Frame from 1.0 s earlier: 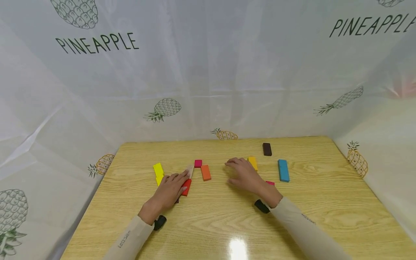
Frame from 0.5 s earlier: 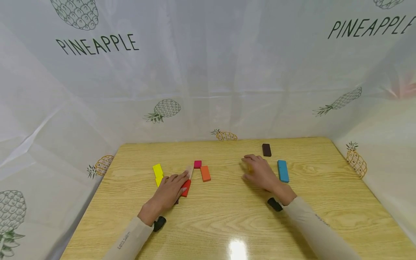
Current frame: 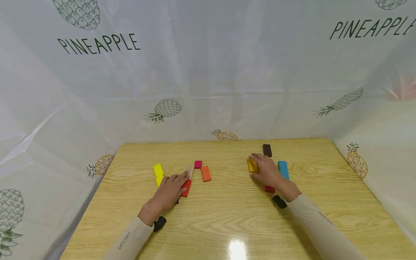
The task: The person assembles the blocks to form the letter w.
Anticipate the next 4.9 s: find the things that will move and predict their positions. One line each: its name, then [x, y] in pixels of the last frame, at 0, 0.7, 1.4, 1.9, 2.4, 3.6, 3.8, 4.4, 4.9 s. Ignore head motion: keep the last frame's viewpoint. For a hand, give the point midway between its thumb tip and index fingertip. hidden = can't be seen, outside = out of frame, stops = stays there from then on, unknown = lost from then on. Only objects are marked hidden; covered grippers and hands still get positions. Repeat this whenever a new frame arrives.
amber yellow rectangular block: [252, 165] [252, 165] [236, 174] [222, 182] [215, 189] [210, 189] stops
right hand: [252, 168] [254, 168] [237, 177] [222, 185] [214, 192] [209, 193] [208, 192] [233, 189] [263, 190]

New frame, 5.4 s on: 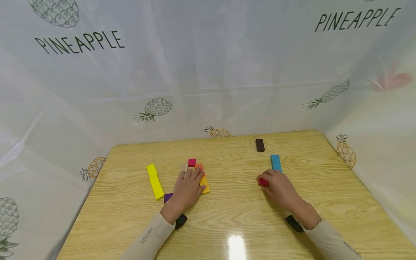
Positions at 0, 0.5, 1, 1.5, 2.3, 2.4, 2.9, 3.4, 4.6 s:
pink square block: [263, 182] [250, 185] [223, 195] [216, 196] stops
right hand: [262, 186] [250, 189] [224, 198] [215, 200] [234, 188] [243, 183] [271, 171] [277, 169] [271, 171]

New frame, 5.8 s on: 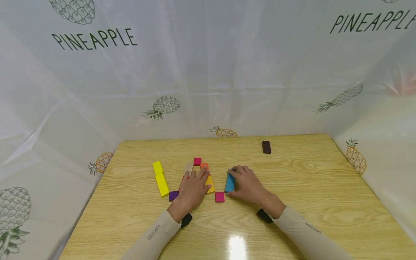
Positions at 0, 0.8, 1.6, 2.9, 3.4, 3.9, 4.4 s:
dark brown block: [266, 147] [266, 147] [266, 147] [260, 151] [241, 160] [233, 163] [232, 163]
right hand: [229, 185] [246, 169] [270, 152] [263, 153] [244, 161] [236, 164] [235, 165]

